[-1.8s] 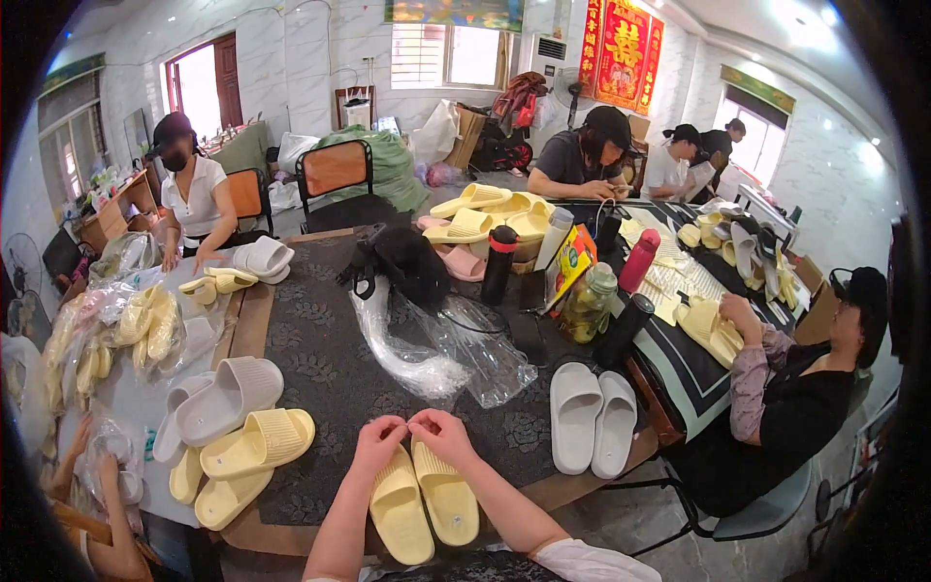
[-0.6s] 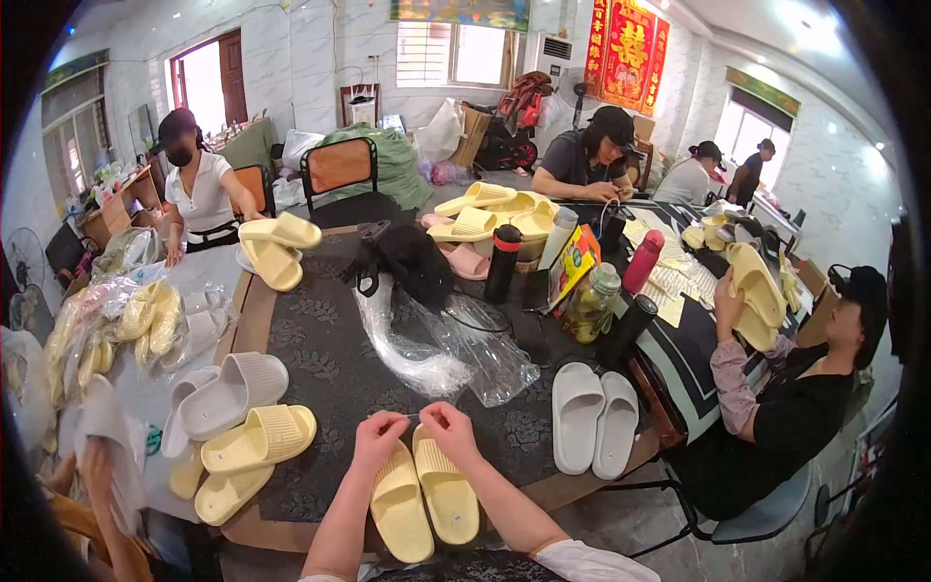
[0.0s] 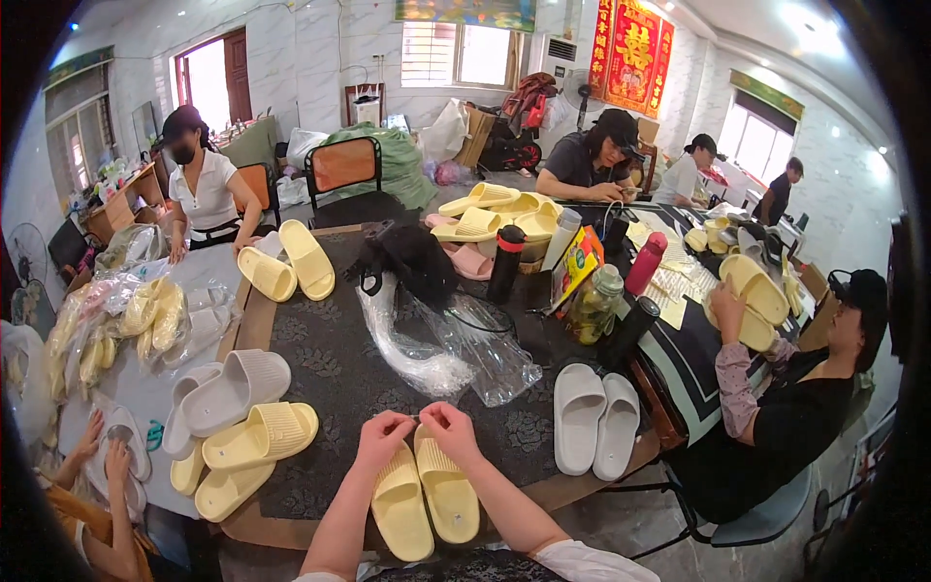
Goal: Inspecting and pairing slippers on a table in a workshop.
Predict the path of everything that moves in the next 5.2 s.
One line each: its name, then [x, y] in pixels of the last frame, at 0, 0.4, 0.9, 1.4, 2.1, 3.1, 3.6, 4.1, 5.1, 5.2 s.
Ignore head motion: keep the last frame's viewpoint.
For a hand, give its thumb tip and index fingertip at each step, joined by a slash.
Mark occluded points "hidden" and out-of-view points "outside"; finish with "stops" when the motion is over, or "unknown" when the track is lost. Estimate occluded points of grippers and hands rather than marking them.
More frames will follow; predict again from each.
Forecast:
yellow slipper (left foot): [400, 502] [400, 502] [400, 502] [406, 505] [569, 409] [590, 402] stops
yellow slipper (right foot): [447, 487] [447, 487] [447, 477] [453, 473] [617, 377] [627, 402] [615, 406] stops
grey slipper (right foot): [128, 444] [128, 444] [128, 444] [128, 444] [128, 444] [185, 373] [156, 402] [461, 457] [457, 471] [454, 470]
grey slipper (left foot): [105, 469] [105, 469] [105, 469] [105, 469] [105, 469] [105, 469] [222, 280] [407, 384] [400, 492] [398, 492]
left hand: [408, 424]/[409, 421] [397, 416]/[400, 415] [383, 409]/[387, 409] [377, 420]/[383, 418] [381, 438]/[390, 433] [213, 384]/[191, 357] [210, 411]/[199, 380] [444, 521]/[448, 484] [426, 518]/[405, 509] [429, 526]/[410, 517]
right hand: [422, 417]/[423, 415] [433, 408]/[436, 402] [433, 494]/[449, 485] [423, 495]/[439, 491] [602, 404]/[609, 412] [612, 409]/[639, 386] [537, 432]/[548, 405] [489, 459]/[501, 424] [476, 475]/[492, 435] [474, 475]/[484, 434]

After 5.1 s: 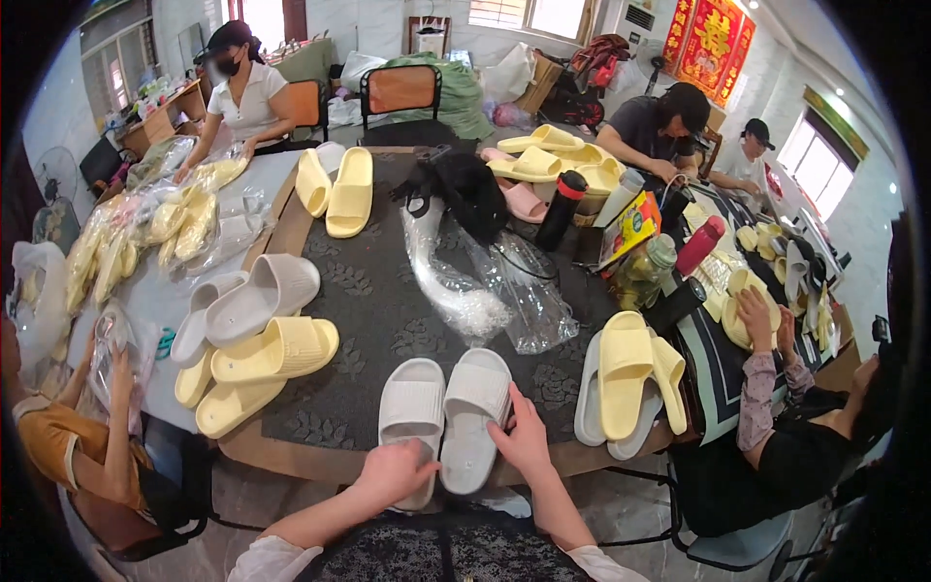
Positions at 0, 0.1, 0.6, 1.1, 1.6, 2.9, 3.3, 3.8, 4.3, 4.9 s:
grey slipper (right foot): [474, 418] [472, 416] [455, 423] [467, 429] [460, 440] stops
grey slipper (left foot): [410, 429] [408, 429] [392, 443] stops
left hand: [431, 462]/[411, 448] [433, 471]/[416, 458] [416, 378]/[419, 369] [428, 352]/[427, 350] [437, 371]/[435, 368] [421, 348]/[418, 344] [443, 363]/[443, 356] [425, 350]/[422, 348] [437, 364]/[436, 357] [436, 364]/[433, 358]
right hand: [492, 424]/[516, 385] [489, 424]/[509, 383] [478, 424]/[488, 391] [477, 392]/[495, 369] [474, 361]/[478, 358] [446, 374]/[445, 368] stops

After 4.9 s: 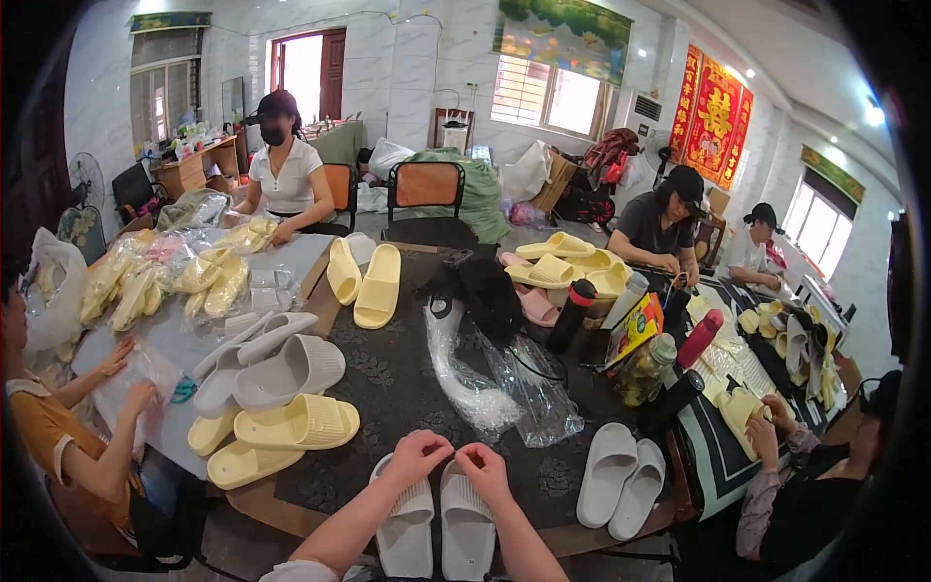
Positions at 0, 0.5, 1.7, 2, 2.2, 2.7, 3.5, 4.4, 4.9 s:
left hand: [449, 453]/[447, 447] [448, 447]/[444, 444] [446, 453]/[445, 449] [442, 446]/[444, 443] [443, 447]/[446, 443] [441, 445]/[440, 442] [440, 445]/[438, 444] [436, 430]/[435, 430] [309, 366]/[267, 335]
right hand: [459, 456]/[458, 455] [465, 454]/[463, 452] [460, 456]/[462, 454] [462, 455]/[464, 453] [460, 455]/[461, 454] [462, 454]/[464, 453] [464, 452]/[465, 452] [469, 477]/[474, 478] [453, 534]/[468, 514]

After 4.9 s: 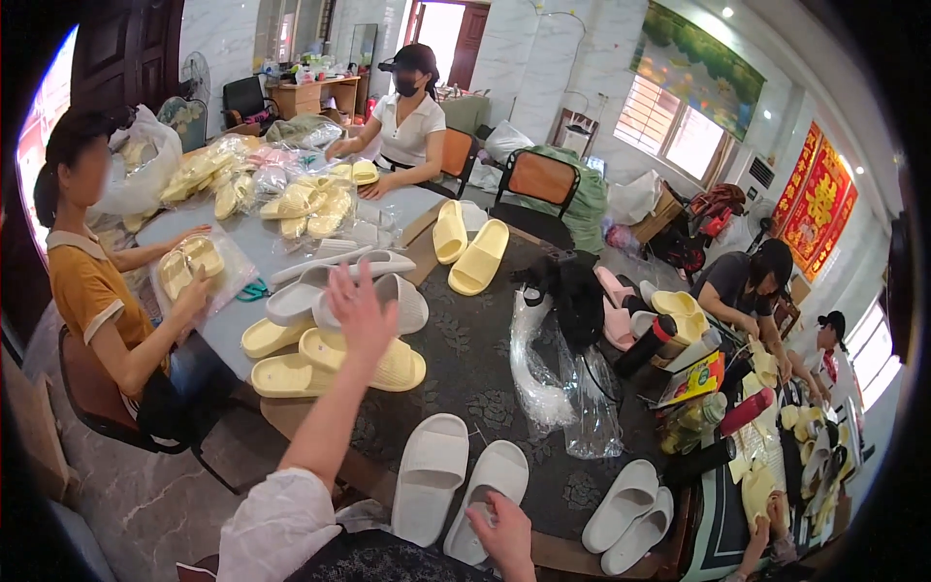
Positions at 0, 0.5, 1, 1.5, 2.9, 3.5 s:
grey slipper (right foot): [487, 499] [492, 491] [496, 485] [521, 487] [647, 528] [647, 528]
grey slipper (left foot): [429, 479] [429, 479] [440, 485] [467, 485] [611, 492] [611, 492]
grey slipper (right foot): [371, 265] [357, 243] [436, 316] [470, 393] [505, 477] [494, 485]
grey slipper (left foot): [317, 265] [376, 223] [483, 333] [499, 373] [445, 460] [438, 469]
left hand: [397, 307]/[368, 265] [329, 297]/[337, 278] [358, 395]/[347, 387] [410, 454]/[413, 443] [441, 487]/[458, 445] [497, 429]/[496, 418]
right hand: [469, 511]/[489, 496] [450, 504]/[489, 482] [455, 495]/[488, 481] [486, 491]/[502, 496] [532, 448]/[542, 442] [506, 449]/[514, 445]

